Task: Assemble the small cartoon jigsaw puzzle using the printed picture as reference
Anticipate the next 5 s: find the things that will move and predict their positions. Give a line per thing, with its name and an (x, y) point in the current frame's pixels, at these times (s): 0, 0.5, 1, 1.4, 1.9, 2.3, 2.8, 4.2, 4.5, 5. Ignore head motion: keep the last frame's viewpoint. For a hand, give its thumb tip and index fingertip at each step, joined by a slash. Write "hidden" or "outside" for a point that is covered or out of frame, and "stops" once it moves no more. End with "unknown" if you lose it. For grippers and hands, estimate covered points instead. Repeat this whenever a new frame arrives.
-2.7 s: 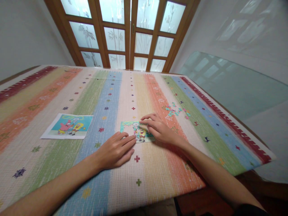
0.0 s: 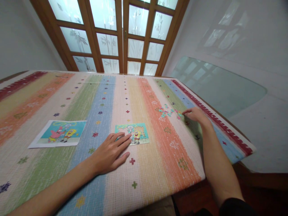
left hand: (127, 153)/(134, 141) (126, 152)/(134, 140) (127, 152)/(133, 141) (126, 153)/(134, 141) (126, 152)/(133, 142) (117, 141)/(123, 129) (116, 138)/(119, 127) (117, 141)/(120, 126) stops
right hand: (187, 115)/(182, 115) (190, 121)/(189, 121) (173, 110)/(171, 109) (168, 111)/(166, 111) (174, 113)/(172, 113) (173, 113)/(172, 113) (174, 113)/(172, 111) (177, 114)/(174, 111) (170, 115)/(169, 114) (170, 118)/(168, 117)

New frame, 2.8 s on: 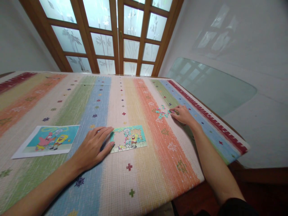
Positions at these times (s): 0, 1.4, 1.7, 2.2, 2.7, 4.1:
teal and yellow puzzle piece: hidden hidden (166, 115) (166, 117) (166, 118) (136, 134)
right hand: (171, 114)/(169, 112) (174, 115)/(171, 112) (167, 116)/(166, 115) (168, 119)/(165, 118) (167, 119)/(168, 119) (139, 134)/(136, 136)

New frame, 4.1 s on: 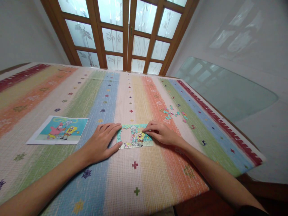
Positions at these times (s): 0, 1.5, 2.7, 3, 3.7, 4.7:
right hand: (147, 133)/(142, 134) (148, 137)/(146, 137) (148, 135)/(145, 128) (155, 125)/(154, 124) (164, 115)/(163, 112) (168, 110)/(166, 110)

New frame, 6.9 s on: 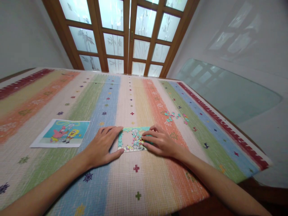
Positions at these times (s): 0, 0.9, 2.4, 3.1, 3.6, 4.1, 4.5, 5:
right hand: (144, 145)/(140, 142) (143, 147)/(137, 141) (147, 150)/(142, 133) (147, 150)/(142, 130) (167, 121)/(163, 120) (172, 121)/(170, 119) (172, 121)/(171, 121) (169, 119)/(167, 120)

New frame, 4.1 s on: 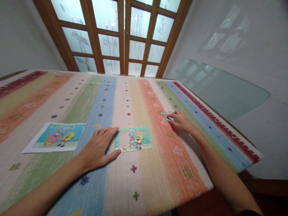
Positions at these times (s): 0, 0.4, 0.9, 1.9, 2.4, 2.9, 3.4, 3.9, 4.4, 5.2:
plain teal puzzle piece: (165, 119) (165, 120) (164, 120) (160, 126) stops
pink and green puzzle piece: hidden hidden hidden hidden hidden (182, 116) (182, 117) (180, 115) (179, 114) (131, 142)
right hand: (168, 120)/(166, 119) (168, 120)/(167, 120) (165, 118)/(164, 119) (168, 122)/(163, 120) (166, 122)/(162, 120) (190, 118)/(184, 113) (183, 118)/(182, 118) (179, 114)/(181, 117) (179, 114)/(180, 115) (134, 140)/(133, 142)

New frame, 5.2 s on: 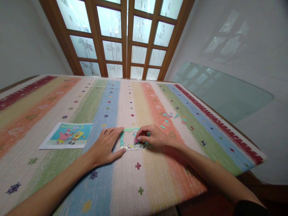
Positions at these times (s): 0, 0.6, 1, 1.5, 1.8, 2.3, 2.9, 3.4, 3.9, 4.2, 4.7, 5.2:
pink puzzle piece: hidden hidden hidden hidden (171, 115) (171, 115) (171, 116) (169, 114) (133, 132) (128, 135) (131, 137) (131, 137)
right hand: (138, 139)/(137, 141) (132, 141)/(130, 145) (132, 143)/(132, 144) (132, 144)/(132, 144) (138, 135)/(137, 136) (172, 115)/(170, 115) (172, 117)/(171, 117) (169, 114)/(172, 115) (134, 133)/(134, 133) (131, 135)/(130, 135) (131, 138)/(131, 138) (133, 138)/(132, 139)

